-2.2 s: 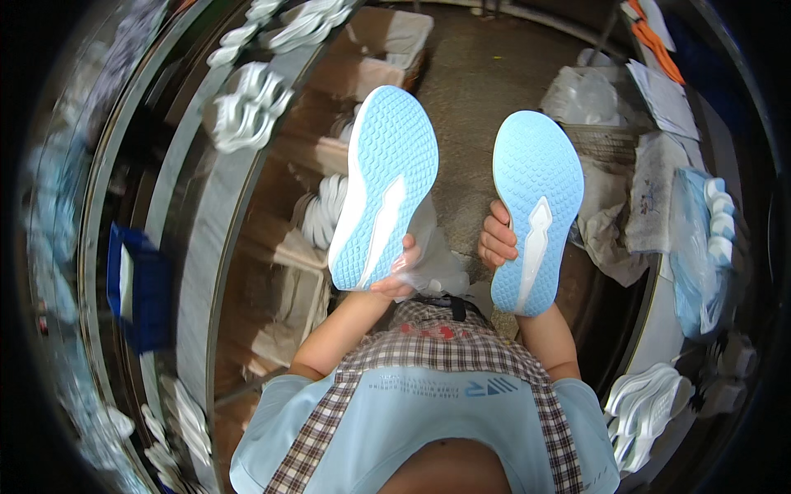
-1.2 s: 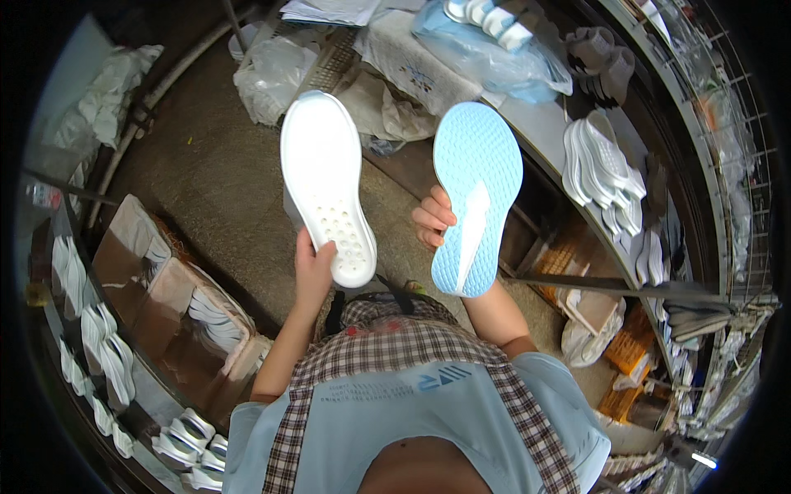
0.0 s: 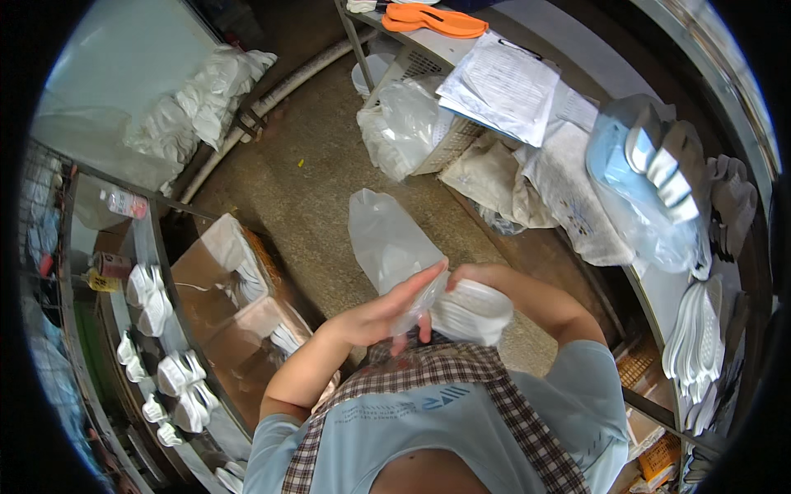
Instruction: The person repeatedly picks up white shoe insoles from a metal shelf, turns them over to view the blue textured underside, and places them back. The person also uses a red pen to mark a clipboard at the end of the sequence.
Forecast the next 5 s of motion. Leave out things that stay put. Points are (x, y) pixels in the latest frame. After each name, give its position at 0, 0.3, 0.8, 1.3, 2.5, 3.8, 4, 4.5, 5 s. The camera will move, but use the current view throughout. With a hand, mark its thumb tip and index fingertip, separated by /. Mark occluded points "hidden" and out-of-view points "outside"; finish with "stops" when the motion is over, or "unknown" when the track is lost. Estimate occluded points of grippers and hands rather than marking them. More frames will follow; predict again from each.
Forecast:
white shoe sole with blue tread: (465, 316) (398, 247) (375, 193) hidden hidden hidden hidden hidden hidden
white shoe sole with blue tread: (482, 306) (416, 235) (394, 188) hidden hidden hidden hidden hidden hidden
clear plastic bag: (393, 251) (361, 198) (360, 162) (379, 195) hidden hidden hidden hidden hidden
left hand: (373, 323)/(429, 260) (252, 221)/(327, 166) (292, 157)/(298, 133) (367, 135)/(373, 133) (468, 82)/(471, 98) (454, 98)/(461, 105) (455, 98)/(461, 107) stops
right hand: (454, 290)/(448, 299) (408, 217)/(395, 224) (424, 212)/(438, 214) (360, 234)/(362, 242) (415, 201)/(417, 196) (565, 90)/(561, 93) (558, 81)/(552, 87) (555, 84)/(554, 94) (541, 90)/(543, 96)

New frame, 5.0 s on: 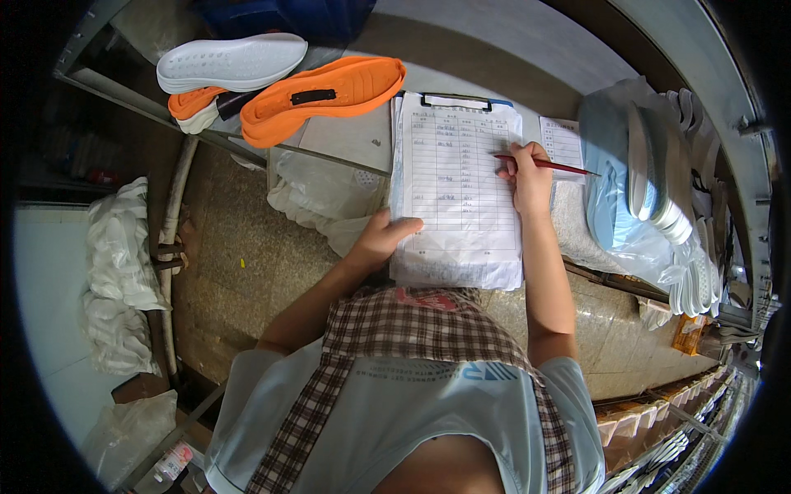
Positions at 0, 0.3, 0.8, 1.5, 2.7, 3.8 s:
clipboard with paper forms: (457, 189) (458, 189) (456, 189) (461, 180) (464, 174) (463, 174)
red pen: (546, 164) (553, 171) (553, 172) (561, 212) (507, 210) (508, 212)
small printed paper slip: (562, 146) (562, 146) (562, 146) (559, 146) (446, 209) (446, 209)
left hand: (418, 221)/(423, 217) (417, 223)/(421, 214) (417, 223)/(421, 216) (424, 213)/(428, 200) (431, 206)/(436, 194) (430, 205)/(437, 195)
right hand: (513, 145)/(522, 157) (518, 152)/(526, 165) (529, 156)/(533, 166) (564, 180)/(566, 162) (462, 188)/(472, 200) (464, 192)/(474, 205)

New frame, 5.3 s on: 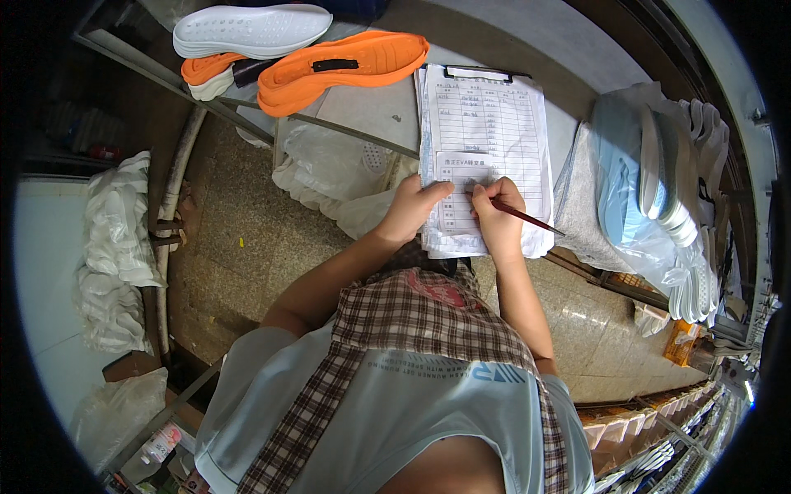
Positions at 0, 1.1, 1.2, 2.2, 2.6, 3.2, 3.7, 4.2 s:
red pen: (515, 214) (529, 209) (528, 210) (521, 217) (523, 217) (522, 223) (523, 228) (520, 237)
right hand: (477, 187)/(485, 198) (491, 185)/(499, 198) (489, 185)/(497, 198) (481, 192)/(490, 206) (485, 193)/(494, 208) (480, 202)/(491, 214) (483, 210)/(493, 222) (480, 217)/(492, 230)

